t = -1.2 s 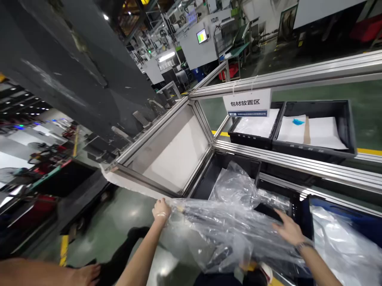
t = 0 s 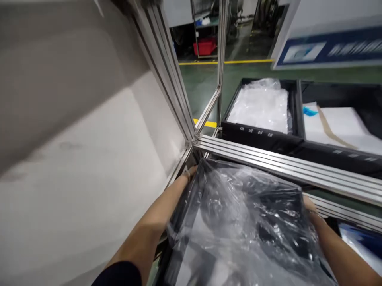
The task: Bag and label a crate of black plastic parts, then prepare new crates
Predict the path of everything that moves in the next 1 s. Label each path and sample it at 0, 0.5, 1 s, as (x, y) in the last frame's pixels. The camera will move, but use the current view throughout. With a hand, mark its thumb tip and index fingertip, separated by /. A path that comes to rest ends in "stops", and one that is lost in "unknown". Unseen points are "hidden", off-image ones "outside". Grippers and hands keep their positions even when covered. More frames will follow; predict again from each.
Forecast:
clear plastic liner bag: (252, 275) (245, 235) outside
black plastic crate: (236, 234) (236, 234) outside

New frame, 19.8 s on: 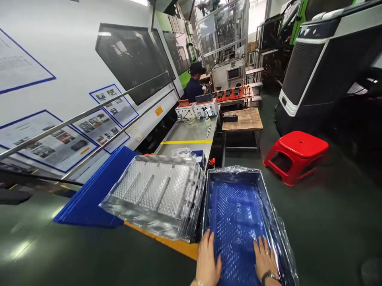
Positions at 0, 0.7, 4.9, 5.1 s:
blue divider sheet: (238, 232) (236, 219) outside outside
clear plastic tray: (238, 226) (235, 214) outside outside
left hand: (214, 257)/(212, 234) (224, 233)/(219, 218) outside outside

